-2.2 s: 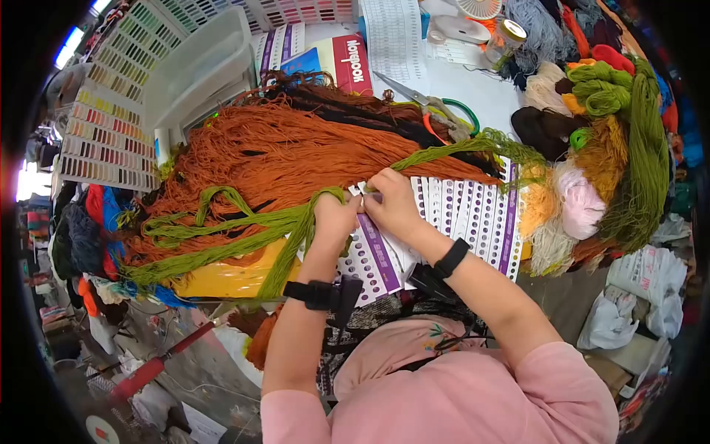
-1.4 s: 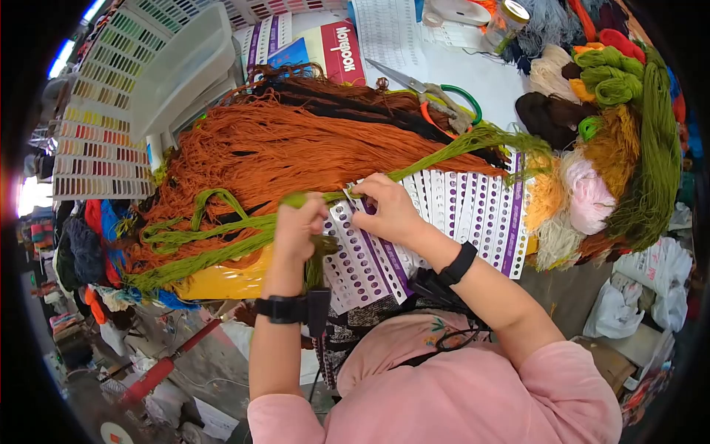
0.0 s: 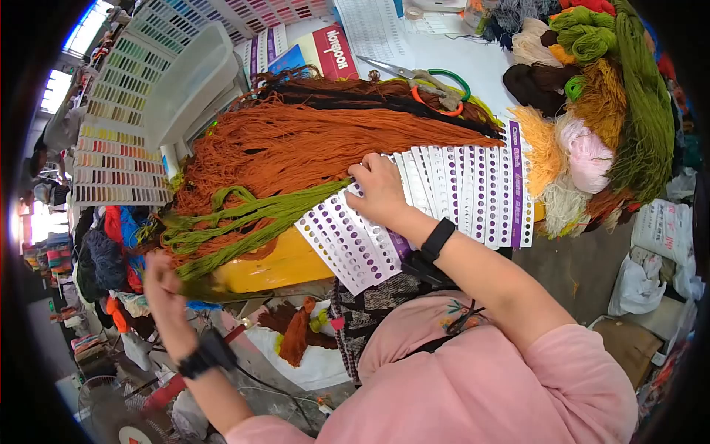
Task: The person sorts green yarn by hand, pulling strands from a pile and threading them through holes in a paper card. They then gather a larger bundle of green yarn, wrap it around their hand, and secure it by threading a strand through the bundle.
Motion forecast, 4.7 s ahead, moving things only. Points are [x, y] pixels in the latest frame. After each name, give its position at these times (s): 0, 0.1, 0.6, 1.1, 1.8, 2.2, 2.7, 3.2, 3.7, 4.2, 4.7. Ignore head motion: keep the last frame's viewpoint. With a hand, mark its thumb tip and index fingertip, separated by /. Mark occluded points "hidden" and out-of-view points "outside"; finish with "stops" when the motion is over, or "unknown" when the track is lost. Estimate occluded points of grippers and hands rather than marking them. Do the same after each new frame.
green yarn bundle: [177, 275] [240, 290] [315, 310] [302, 319] [319, 324] stops
left hand: [150, 256]/[162, 251] [210, 269]/[224, 263] [295, 288]/[321, 263] [309, 305]/[318, 285] [285, 310]/[318, 274] [282, 306]/[322, 275] [287, 312]/[324, 277] [274, 318]/[314, 288] [280, 312]/[318, 283] [303, 315]/[309, 299] [303, 315]/[311, 301]
right hand: [353, 193]/[355, 175] [352, 197]/[354, 176] [336, 285]/[329, 287] [338, 294]/[326, 297] [319, 306]/[326, 312] [325, 307]/[329, 313] [321, 321]/[323, 323] [326, 309]/[325, 312] [323, 322]/[318, 320] [329, 309]/[323, 309] [327, 316]/[318, 309]

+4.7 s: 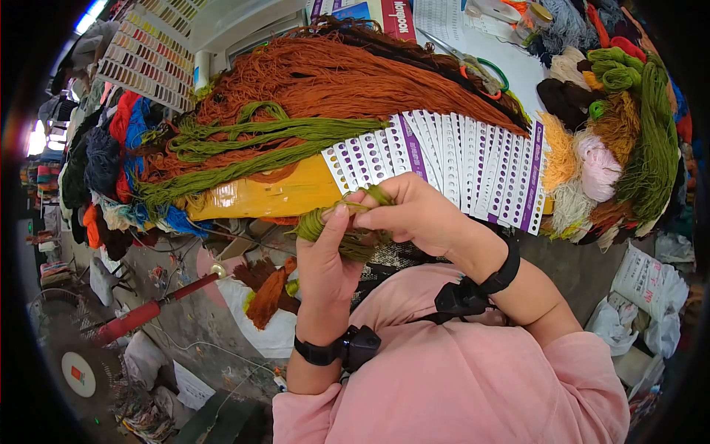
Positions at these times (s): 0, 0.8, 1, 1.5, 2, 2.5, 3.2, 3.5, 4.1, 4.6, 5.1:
green yarn bundle: [348, 233] [352, 236] [352, 235] [350, 235] [339, 206] [335, 203] [337, 171] [380, 121] [379, 111] [365, 112] [375, 111]
white and purple punched paper cards: [404, 151] [404, 151] [404, 151] [404, 151] [404, 151] [404, 151] [404, 151] [404, 151] [428, 163] [419, 171] [411, 180]
left hand: [340, 209]/[352, 196] [320, 203]/[366, 177] [314, 204]/[365, 177] [316, 203]/[355, 180] [358, 200]/[359, 231] [192, 302]/[194, 310] [329, 124]/[340, 124] [412, 123]/[411, 131] [407, 116]/[407, 120] [393, 115]/[394, 118] [400, 122]/[397, 125]
right hand: [364, 219]/[353, 213] [358, 224]/[359, 226] [359, 220]/[362, 220] [370, 205]/[370, 205] [427, 214]/[432, 220] [605, 52]/[608, 61] [445, 93]/[443, 94] [427, 113]/[427, 114] [414, 138]/[416, 117] [415, 132]/[418, 113] [418, 123]/[420, 108]

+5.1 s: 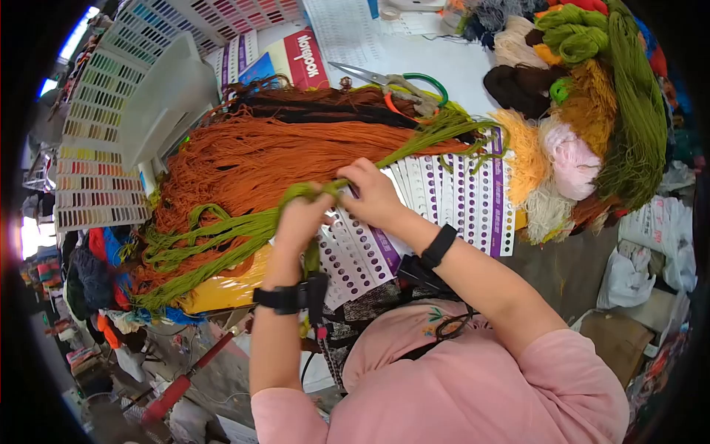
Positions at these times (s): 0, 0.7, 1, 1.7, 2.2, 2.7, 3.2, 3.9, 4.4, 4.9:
green yarn bundle: [300, 194] [160, 328] [113, 409] outside [291, 396] [303, 400] [324, 392] [349, 358] [348, 355] [336, 360]
white and purple punched paper cards: [359, 246] [347, 239] [355, 206] stops
left hand: [327, 198]/[328, 198] [99, 305]/[109, 285] unknown
right hand: [345, 194]/[343, 175] [337, 207]/[336, 181] [181, 325]/[167, 316] [204, 399]/[210, 392] [308, 387]/[312, 388] [343, 384]/[339, 387] [340, 382]/[324, 372] [367, 339]/[362, 341] [356, 347]/[348, 339] [360, 337]/[357, 339]

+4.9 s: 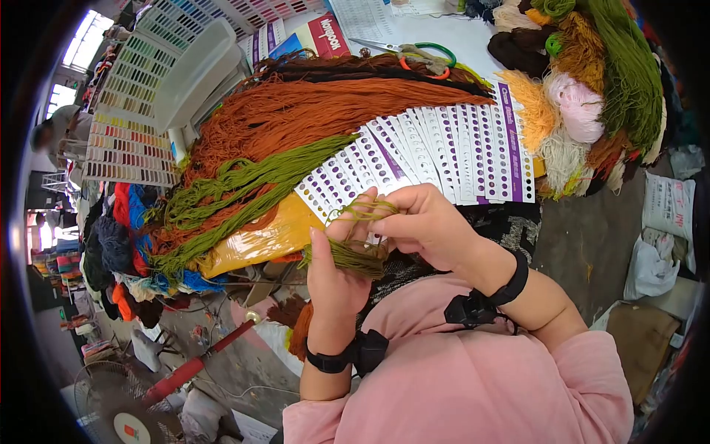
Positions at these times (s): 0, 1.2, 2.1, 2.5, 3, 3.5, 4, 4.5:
green yarn bundle: [351, 258] [331, 262] [335, 260] [321, 256] [324, 261] [330, 266] [335, 265] [333, 259]
left hand: [305, 226]/[364, 196] [338, 237]/[349, 226] [305, 235]/[349, 207] [334, 245]/[338, 220] [319, 243]/[331, 226] [323, 246]/[338, 226] [327, 244]/[336, 233] [314, 234]/[326, 232]
right hand: [377, 224]/[374, 228] [373, 240]/[368, 245] [354, 248]/[358, 252] [357, 238]/[345, 237] [356, 237]/[345, 236] [354, 251]/[348, 251] [349, 247]/[339, 247] [349, 236]/[339, 236]

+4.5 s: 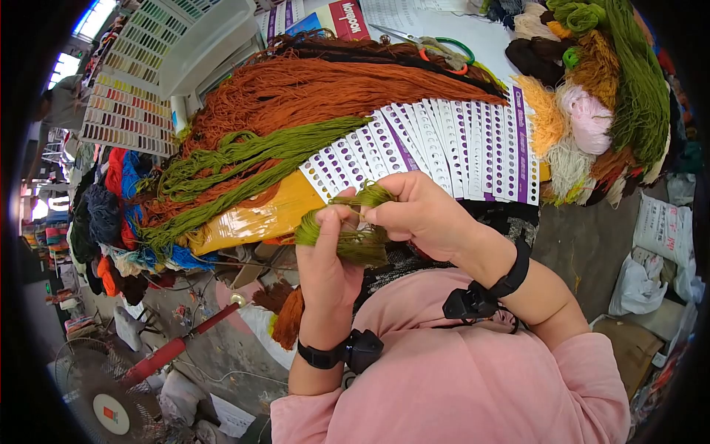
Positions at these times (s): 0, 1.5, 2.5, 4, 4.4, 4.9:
green yarn bundle: [348, 238] [232, 237] [356, 102] [155, 199] [156, 285] [334, 259]
white and purple punched paper cards: [386, 149] [386, 149] [398, 151] [385, 166] [379, 172] [384, 168]
left hand: [329, 209]/[342, 209] [209, 215]/[215, 204] [385, 107]/[387, 114] [96, 201]/[102, 191] [191, 269]/[204, 269] [303, 232]/[351, 211]
right hand: [369, 214]/[357, 213] outside [395, 120]/[394, 104] [388, 127]/[392, 108] [385, 132]/[389, 112] [348, 249]/[348, 254]

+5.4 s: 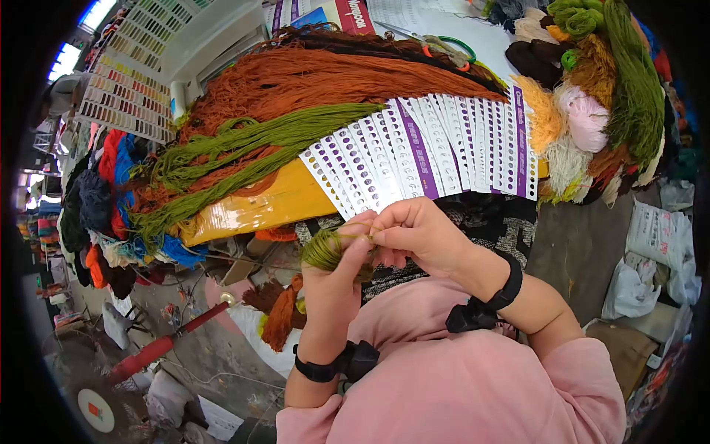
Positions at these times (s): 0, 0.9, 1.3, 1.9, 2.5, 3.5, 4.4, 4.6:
green yarn bundle: [326, 249] [333, 245] [330, 239] [341, 241] [344, 243] [340, 253] stops
left hand: [360, 241]/[365, 227] [330, 227]/[353, 206] [333, 228]/[347, 215] [310, 229]/[350, 200] [321, 227]/[351, 202] [311, 224]/[347, 204] [310, 219]/[361, 202] [306, 222]/[355, 200]
right hand: [379, 235]/[374, 241] [359, 234]/[359, 239] [360, 229]/[349, 226] [353, 222]/[361, 238] [357, 230]/[351, 232] [350, 231]/[347, 237] [347, 247]/[343, 248] [355, 242]/[348, 243]

